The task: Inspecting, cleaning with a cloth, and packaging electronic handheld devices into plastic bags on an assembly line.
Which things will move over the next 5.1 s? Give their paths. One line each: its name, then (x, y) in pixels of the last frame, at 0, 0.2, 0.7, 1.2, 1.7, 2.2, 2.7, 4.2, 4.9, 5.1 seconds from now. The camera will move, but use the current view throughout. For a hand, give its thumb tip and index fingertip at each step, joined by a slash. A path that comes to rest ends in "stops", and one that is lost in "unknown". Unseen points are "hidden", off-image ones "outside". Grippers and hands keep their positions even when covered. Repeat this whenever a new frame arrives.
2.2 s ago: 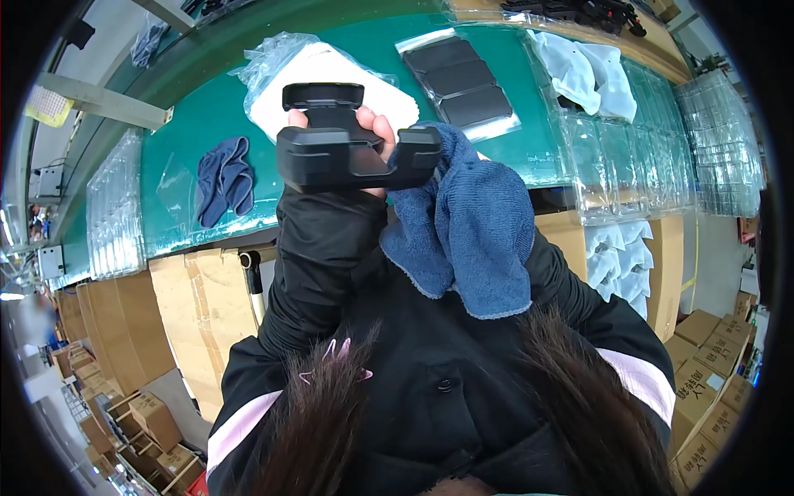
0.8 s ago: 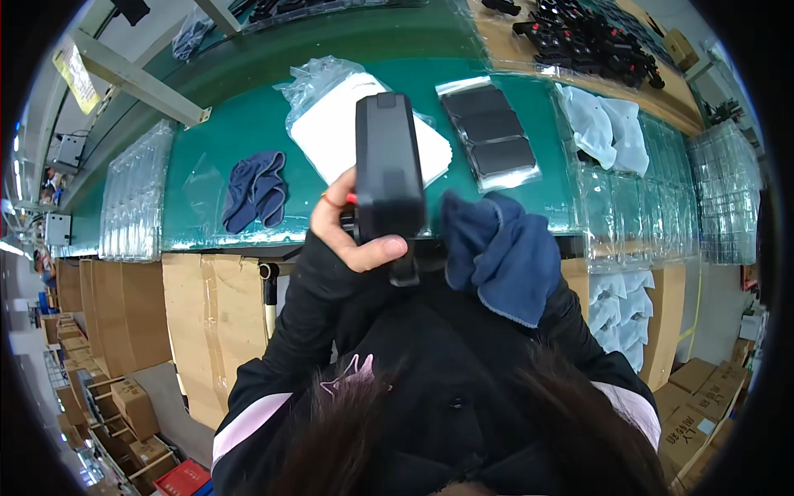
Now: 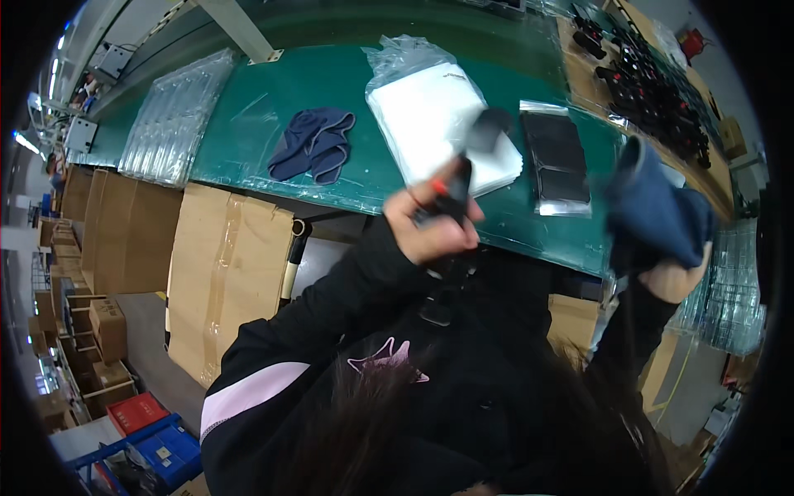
black phone holder with red button: (454, 213) (408, 163) (543, 198) (581, 178) (559, 195) (523, 195) (498, 170) hidden hidden hidden
blue cleaning cloth: (655, 211) (615, 176) (611, 186) stops
dark blue cloth with light edging: (311, 145) (311, 145) (311, 145) (331, 129) (332, 140) stops
translucent white plastic bag: hidden hidden hidden hidden hidden (437, 134) (456, 171) (617, 200) (718, 193) (678, 195)
left hand: (454, 235)/(470, 180) (393, 149)/(405, 133) (418, 190)/(427, 147) (323, 140)/(319, 130) (456, 165)/(446, 157) (451, 162)/(444, 156) (455, 125)/(455, 124) (580, 235)/(627, 206) (520, 286)/(560, 288) (606, 137)/(618, 129)
right hand: (670, 217)/(669, 196) (619, 233)/(626, 193) (558, 225)/(537, 200) (571, 220)/(574, 178) (560, 220)/(561, 192) (530, 221)/(534, 191) (500, 210)/(516, 164) (644, 225)/(653, 241) (701, 207)/(727, 201) (673, 200)/(687, 189)

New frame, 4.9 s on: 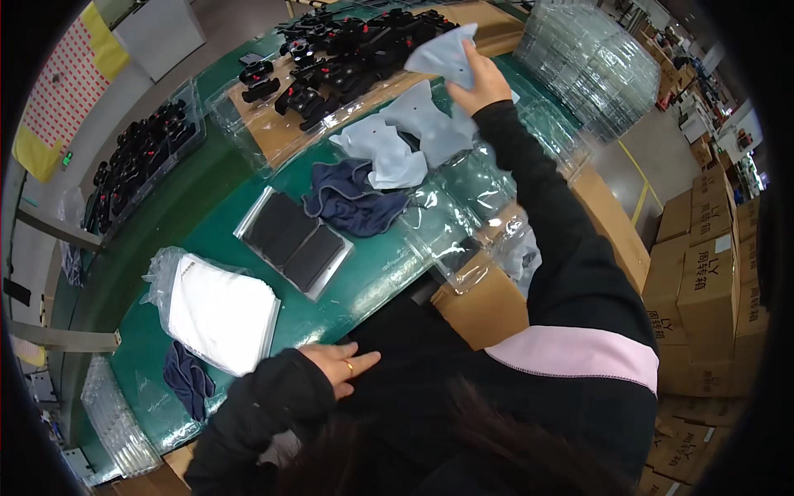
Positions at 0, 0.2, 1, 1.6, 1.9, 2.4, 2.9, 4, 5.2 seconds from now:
translucent white plastic bag: (444, 56) (435, 98) (470, 102) stops
black phone holder with red button: hidden hidden (312, 115) (214, 203) (171, 350) (199, 354) (198, 265) (228, 216) (230, 336)
black rubber pad: hidden hidden hidden hidden hidden hidden hidden (322, 232) (227, 316)
left hand: (344, 377)/(376, 343) (286, 192)/(295, 164) (289, 105)/(281, 102) (177, 196)/(213, 166) (142, 328)/(173, 307) (172, 351)/(203, 320) (170, 252)/(201, 233) (223, 209)/(238, 204) (257, 384)/(206, 293)
right hand: (448, 89)/(464, 45) (436, 108)/(440, 81) (617, 171)/(626, 161) (408, 276)/(419, 142) (236, 408)/(205, 396) (279, 423)/(254, 417) (296, 232)/(277, 217) (341, 242)/(338, 210) (233, 318)/(244, 306)

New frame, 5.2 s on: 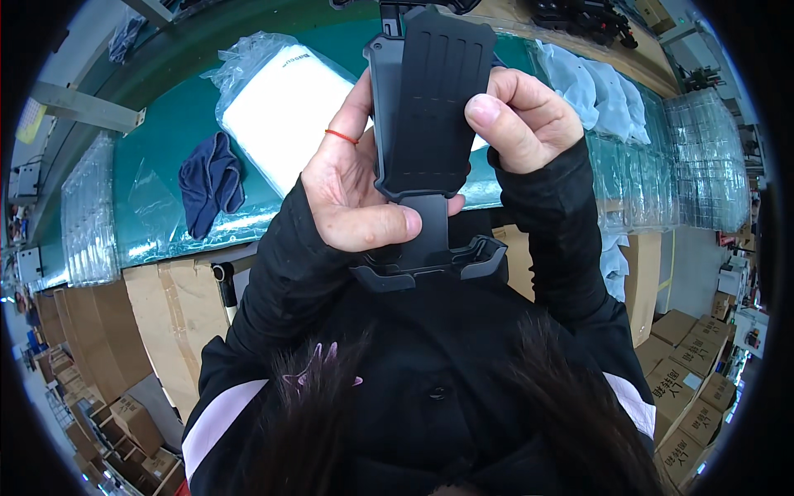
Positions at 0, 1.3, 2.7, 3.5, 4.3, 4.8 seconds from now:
black phone holder with red button: (403, 130) (435, 126) (437, 139) (443, 156) (441, 145) (413, 121)
black rubber pad: (440, 102) (439, 130) (438, 143) (443, 159) (441, 146) (414, 118)
left hand: (411, 210)/(387, 67) (416, 156)/(389, 72) (407, 135)/(432, 86) (415, 154)/(443, 101) (405, 111)/(440, 90) (370, 78)/(426, 77)
right hand: (469, 108)/(469, 107) (466, 126)/(491, 129) (479, 117)/(464, 76) (505, 107)/(478, 102) (478, 98)/(459, 80) (443, 195)/(464, 59)

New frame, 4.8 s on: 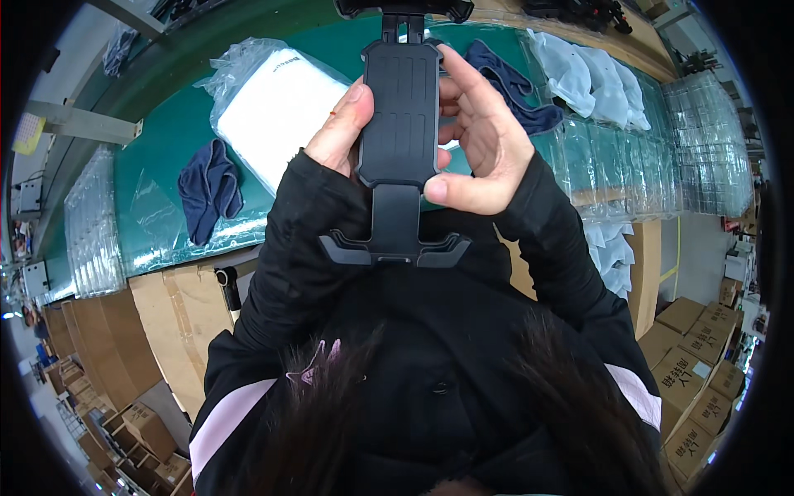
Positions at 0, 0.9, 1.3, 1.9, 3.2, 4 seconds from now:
blue cleaning cloth: (511, 89) (511, 89) (511, 89) (511, 89) (400, 87) (435, 151)
black phone holder with red button: (399, 118) (424, 135) (436, 135) (350, 113) (445, 167) (350, 188)
black rubber pad: (399, 115) (424, 135) (431, 139) (348, 113) hidden hidden
left hand: (352, 78)/(411, 73) (409, 208)/(405, 76) (428, 157)/(415, 83) (303, 98)/(368, 79) (445, 179)/(423, 114) (343, 163)/(406, 167)
right hand: (433, 191)/(448, 51) (452, 74)/(439, 64) (446, 79)/(433, 77) (469, 104)/(447, 88) (446, 138)/(428, 89) (408, 249)/(394, 227)

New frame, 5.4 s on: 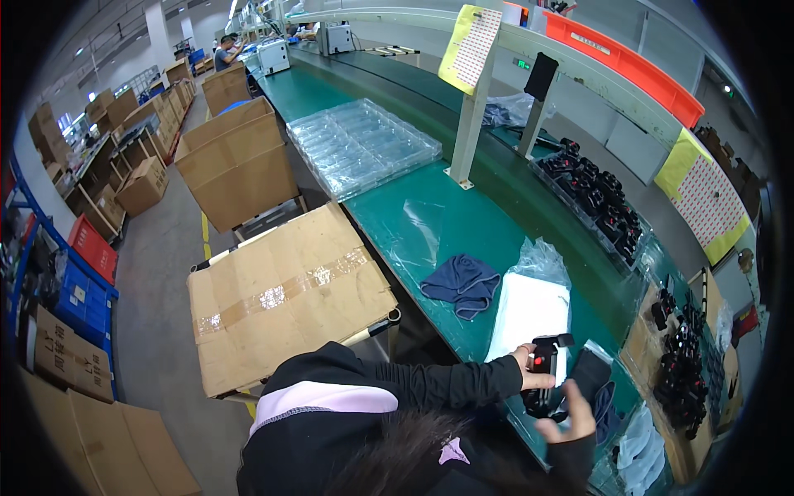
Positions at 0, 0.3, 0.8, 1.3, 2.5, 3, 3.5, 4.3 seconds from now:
black phone holder with red button: (542, 372) (541, 372) (539, 350) (546, 371) (585, 401) (559, 386) (538, 379) hidden
translucent white plastic bag: hidden hidden hidden hidden (539, 332) (516, 365) (509, 366) (592, 397)
left hand: (548, 381)/(542, 351) (550, 364)/(549, 356) (540, 325)/(561, 343) (550, 390)/(547, 331) (520, 367)/(520, 353) (525, 350)/(520, 345) (529, 334)/(527, 331) (572, 424)/(588, 372)
right hand: (543, 418)/(573, 385) (526, 410)/(564, 385) (498, 425)/(529, 420) (505, 413)/(546, 390) (566, 424)/(595, 409) (548, 409)/(571, 393) (527, 406)/(548, 386) (570, 405)/(582, 415)

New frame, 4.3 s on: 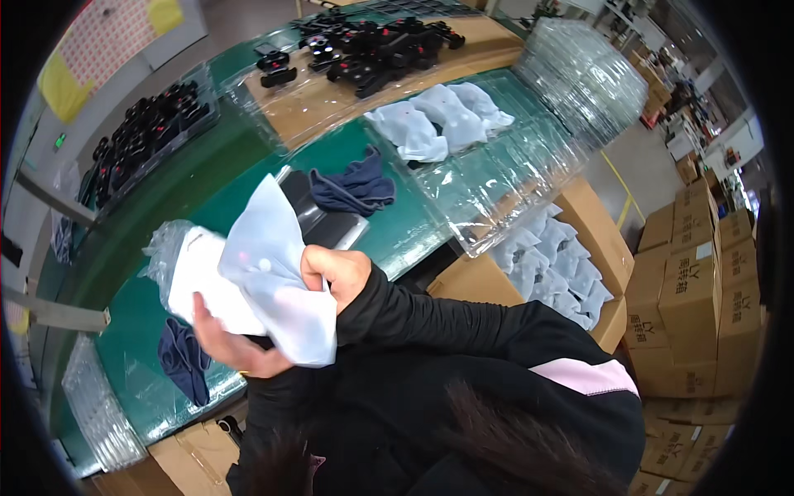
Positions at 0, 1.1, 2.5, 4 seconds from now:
translucent white plastic bag: (280, 273) (484, 60) hidden hidden
left hand: (314, 309)/(220, 317) (336, 286)/(345, 251) (145, 425)/(139, 430) (130, 418)/(124, 430)
right hand: (290, 301)/(315, 275) (478, 83)/(495, 60) (341, 321)/(323, 288) (319, 310)/(320, 290)

